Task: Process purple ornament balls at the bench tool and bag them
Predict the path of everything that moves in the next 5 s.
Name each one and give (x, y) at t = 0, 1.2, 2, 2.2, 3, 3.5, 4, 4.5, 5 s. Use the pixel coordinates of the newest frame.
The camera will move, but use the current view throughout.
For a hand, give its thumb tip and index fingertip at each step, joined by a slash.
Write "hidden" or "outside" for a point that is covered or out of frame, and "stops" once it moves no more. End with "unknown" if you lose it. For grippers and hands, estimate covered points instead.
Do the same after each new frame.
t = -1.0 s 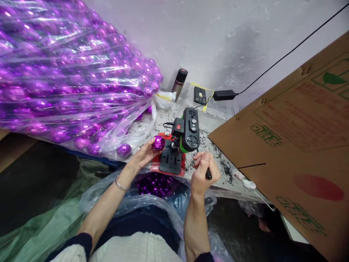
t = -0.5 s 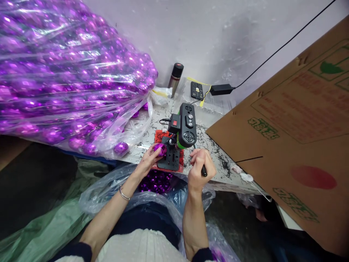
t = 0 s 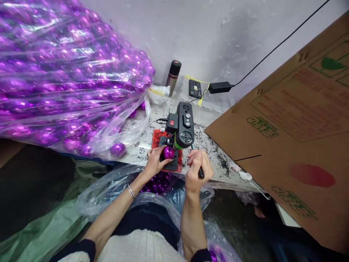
shiny purple ornament ball: (168, 153) (171, 155) (169, 156) (163, 171) hidden hidden hidden hidden hidden
shiny purple ornament ball: hidden hidden hidden hidden (137, 113) (158, 148) (168, 153) (170, 155) (171, 155)
black-handled drill press lever: (200, 171) (189, 173) (202, 172) (197, 174) (193, 173) (200, 172) (198, 173) (189, 175) (189, 174)
left hand: (170, 158)/(167, 147) (174, 160)/(170, 148) (171, 163)/(168, 150) (168, 178)/(164, 157) (139, 110)/(139, 109) (159, 147)/(154, 143) (171, 158)/(167, 147) (173, 160)/(169, 148) (174, 160)/(169, 148)
right hand: (198, 154)/(188, 166) (189, 167)/(180, 170) (198, 156)/(188, 166) (197, 158)/(186, 167) (193, 161)/(182, 169) (198, 155)/(187, 166) (196, 157)/(185, 167) (191, 165)/(179, 170) (190, 167)/(179, 171)

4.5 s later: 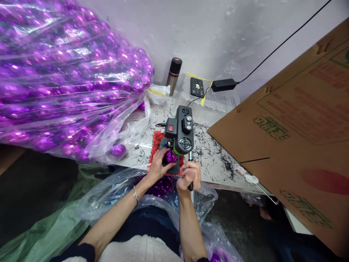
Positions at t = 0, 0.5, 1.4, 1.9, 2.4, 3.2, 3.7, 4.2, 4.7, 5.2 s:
shiny purple ornament ball: hidden hidden hidden hidden (126, 119) (155, 155) (167, 155) (171, 156) stops
black-handled drill press lever: (190, 181) (190, 181) (204, 179) (195, 181) (194, 181) (204, 179) (202, 180) (201, 181) (190, 181) (190, 180)
left hand: (174, 162)/(170, 150) (175, 163)/(170, 150) (173, 168)/(171, 156) (128, 123)/(131, 120) (132, 118)/(126, 115) (157, 153)/(156, 152) (170, 161)/(165, 148) (176, 162)/(171, 150) stops
right hand: (192, 171)/(180, 176) (191, 173)/(180, 176) (202, 161)/(190, 173) (196, 167)/(184, 176) (195, 168)/(184, 176) (202, 160)/(189, 173) (200, 162)/(188, 174) (198, 164)/(187, 174) (191, 172)/(180, 176) (190, 173)/(181, 176)

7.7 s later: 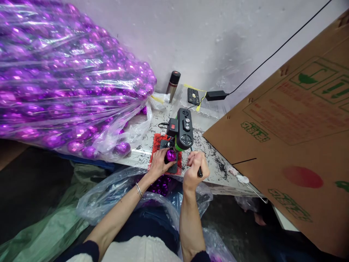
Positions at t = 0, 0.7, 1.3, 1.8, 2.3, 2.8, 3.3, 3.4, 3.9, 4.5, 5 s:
shiny purple ornament ball: (171, 156) (170, 157) (170, 157) (170, 157) (163, 163) hidden hidden hidden hidden hidden hidden
black-handled drill press lever: (199, 170) (191, 174) (186, 175) (192, 175) (196, 173) (196, 174) (194, 174) stops
large clear bag of purple balls: (73, 84) (73, 84) (73, 84) (73, 84) (73, 84) (73, 84) (31, 69) (28, 69) (28, 57) (44, 63) (98, 86)
left hand: (174, 161)/(170, 149) (174, 161)/(169, 150) (172, 161)/(169, 150) (172, 161)/(169, 150) (167, 168)/(162, 153) (155, 178)/(155, 166) (127, 131)/(135, 126) (126, 130)/(133, 123) (117, 103)/(121, 89) (117, 109)/(125, 100) (123, 123)/(130, 112)
right hand: (199, 154)/(188, 166) (191, 162)/(182, 170) (185, 168)/(177, 171) (190, 164)/(181, 171) (195, 158)/(185, 168) (194, 159)/(184, 169) (193, 160)/(183, 170) stops

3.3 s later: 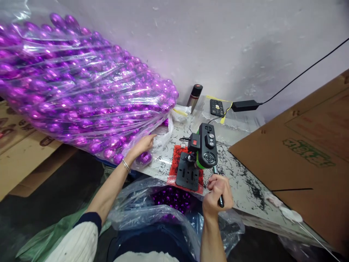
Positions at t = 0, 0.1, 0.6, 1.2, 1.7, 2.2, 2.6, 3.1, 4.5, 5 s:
shiny purple ornament ball: hidden hidden hidden hidden hidden (160, 150) (177, 174) (185, 169) (185, 169) (189, 170)
large clear bag of purple balls: (90, 95) (88, 95) (90, 88) (97, 93) (119, 104) stops
left hand: (150, 141)/(157, 136) (149, 140)/(156, 133) (144, 117)/(148, 104) (144, 121)/(150, 114) (147, 134)/(154, 124) (159, 148)/(163, 141) (180, 172)/(178, 167) (187, 175)/(185, 163) (188, 175)/(185, 164) (192, 177)/(189, 164)

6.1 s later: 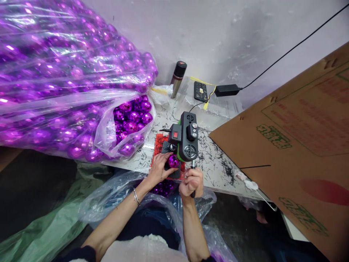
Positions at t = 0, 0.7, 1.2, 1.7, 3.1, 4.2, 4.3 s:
shiny purple ornament ball: (173, 162) (171, 163) (164, 171) hidden hidden hidden hidden
shiny purple ornament ball: hidden hidden hidden hidden (160, 157) (172, 161) (172, 160)
black-handled drill press lever: (193, 187) (204, 189) (203, 190) (201, 188) (203, 187) (193, 189) (192, 188)
left hand: (177, 169)/(173, 155) (174, 169)/(170, 156) (167, 178)/(161, 162) (157, 194)/(163, 185) (162, 157)/(159, 150) (173, 165)/(170, 154) (172, 165)/(170, 154)
right hand: (193, 182)/(183, 185) (205, 173)/(191, 181) (204, 173)/(190, 182) (201, 172)/(189, 181) (200, 171)/(189, 180) (193, 179)/(182, 183) (192, 179)/(181, 182)

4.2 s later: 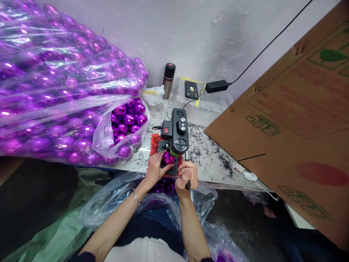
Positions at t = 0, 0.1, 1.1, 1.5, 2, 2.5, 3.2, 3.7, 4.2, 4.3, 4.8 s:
shiny purple ornament ball: hidden hidden hidden hidden hidden (136, 126) (157, 153) (166, 158) (170, 158) stops
black-handled drill press lever: (188, 180) (187, 180) (187, 180) (198, 176) (192, 178) (191, 179) (197, 175) (196, 177) (188, 179) stops
left hand: (170, 162)/(167, 152) (170, 162)/(167, 151) (172, 162)/(168, 151) (172, 164)/(168, 152) (133, 132)/(137, 127) (141, 128)/(134, 122) (157, 152)/(157, 149) (168, 164)/(164, 152) stops
right hand: (187, 171)/(178, 176) (186, 171)/(177, 176) (188, 173)/(178, 176) (195, 162)/(185, 171) (191, 165)/(181, 175) (190, 166)/(181, 175) (195, 159)/(184, 171) (192, 161)/(182, 169) (187, 168)/(179, 174) (185, 171)/(177, 175) (187, 172)/(178, 175)

